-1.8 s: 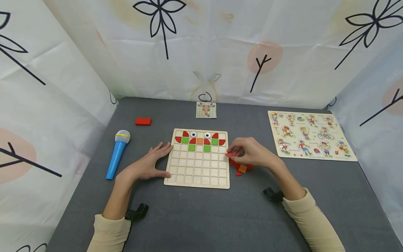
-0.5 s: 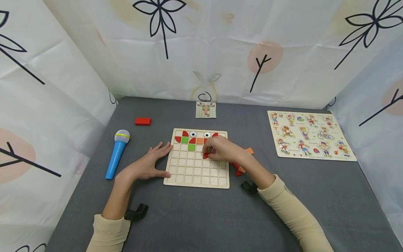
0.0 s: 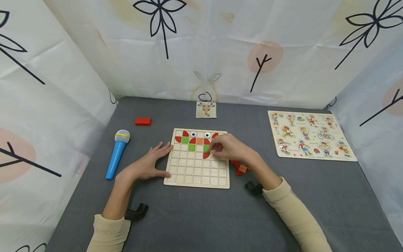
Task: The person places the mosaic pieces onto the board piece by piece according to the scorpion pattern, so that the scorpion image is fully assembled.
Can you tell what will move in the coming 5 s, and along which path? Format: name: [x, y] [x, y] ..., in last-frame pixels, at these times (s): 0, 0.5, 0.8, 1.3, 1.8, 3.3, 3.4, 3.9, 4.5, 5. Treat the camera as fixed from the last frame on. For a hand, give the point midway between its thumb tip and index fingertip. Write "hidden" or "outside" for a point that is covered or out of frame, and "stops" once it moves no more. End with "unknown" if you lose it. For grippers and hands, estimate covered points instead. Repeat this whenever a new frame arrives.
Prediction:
red quarter-circle mosaic piece: [237, 165] [237, 164] [238, 164] [237, 166] [234, 163] [193, 156] stops
right hand: [211, 154] [231, 162] [235, 166] [237, 167] [235, 165] [191, 156] [191, 155] [188, 158] [191, 155] [209, 155]

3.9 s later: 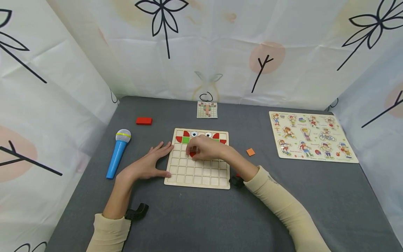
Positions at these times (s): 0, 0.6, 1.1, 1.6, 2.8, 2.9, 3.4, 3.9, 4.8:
orange square mosaic piece: [251, 152] [251, 152] hidden hidden [242, 148] [237, 148] [207, 147] [200, 147] [200, 148]
right hand: [189, 158] [191, 156] [209, 155] [234, 154] [241, 150] [236, 149] [205, 149] [197, 149] [220, 150]

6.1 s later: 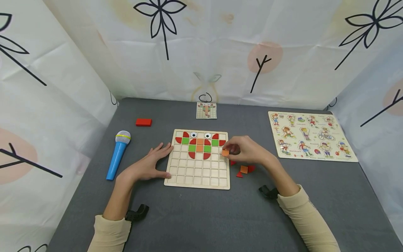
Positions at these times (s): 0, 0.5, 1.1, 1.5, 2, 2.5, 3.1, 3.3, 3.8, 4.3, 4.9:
orange square mosaic piece: [225, 153] [203, 155] [199, 156] stops
orange square mosaic piece: [244, 169] [244, 169] [244, 169] [244, 169] [244, 169] [244, 169] [241, 166] [235, 165] [208, 165] [198, 163] [198, 164]
right hand: [225, 155] [202, 157] [198, 158] [205, 156] [226, 162] [242, 171] [240, 167] [233, 167] [207, 165] [196, 164] [198, 165]

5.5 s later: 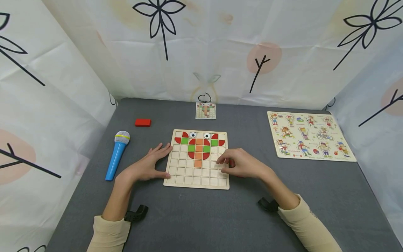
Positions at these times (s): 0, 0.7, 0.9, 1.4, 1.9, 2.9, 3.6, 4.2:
red quarter-circle mosaic piece: [251, 168] [251, 169] [251, 169] [250, 170] [237, 170] [198, 170] stops
right hand: [219, 168] [248, 171] [248, 171] [250, 172] [237, 172] [197, 171] [196, 174] [203, 172]

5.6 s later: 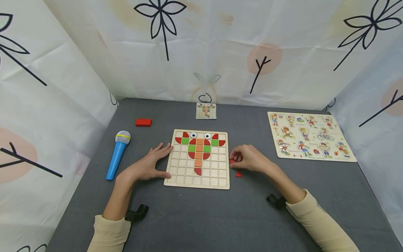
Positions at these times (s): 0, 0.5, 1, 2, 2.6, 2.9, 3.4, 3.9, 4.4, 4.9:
red triangle mosaic piece: [232, 162] [230, 161] [213, 170] [206, 174] stops
red triangle mosaic piece: [239, 175] [239, 175] hidden hidden hidden [239, 175] [241, 175] [233, 176] [212, 179] [205, 181]
right hand: [230, 164] [228, 164] [211, 173] [205, 175] [223, 174] [235, 178] [238, 178] [230, 179] [208, 184] [202, 183]

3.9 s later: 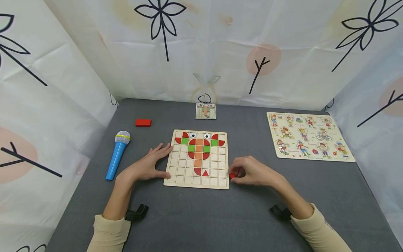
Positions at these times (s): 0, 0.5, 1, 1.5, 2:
red triangle mosaic piece: [232, 176] [211, 179] [204, 181] stops
right hand: [229, 179] [208, 183] [202, 183] [205, 179] [231, 154]

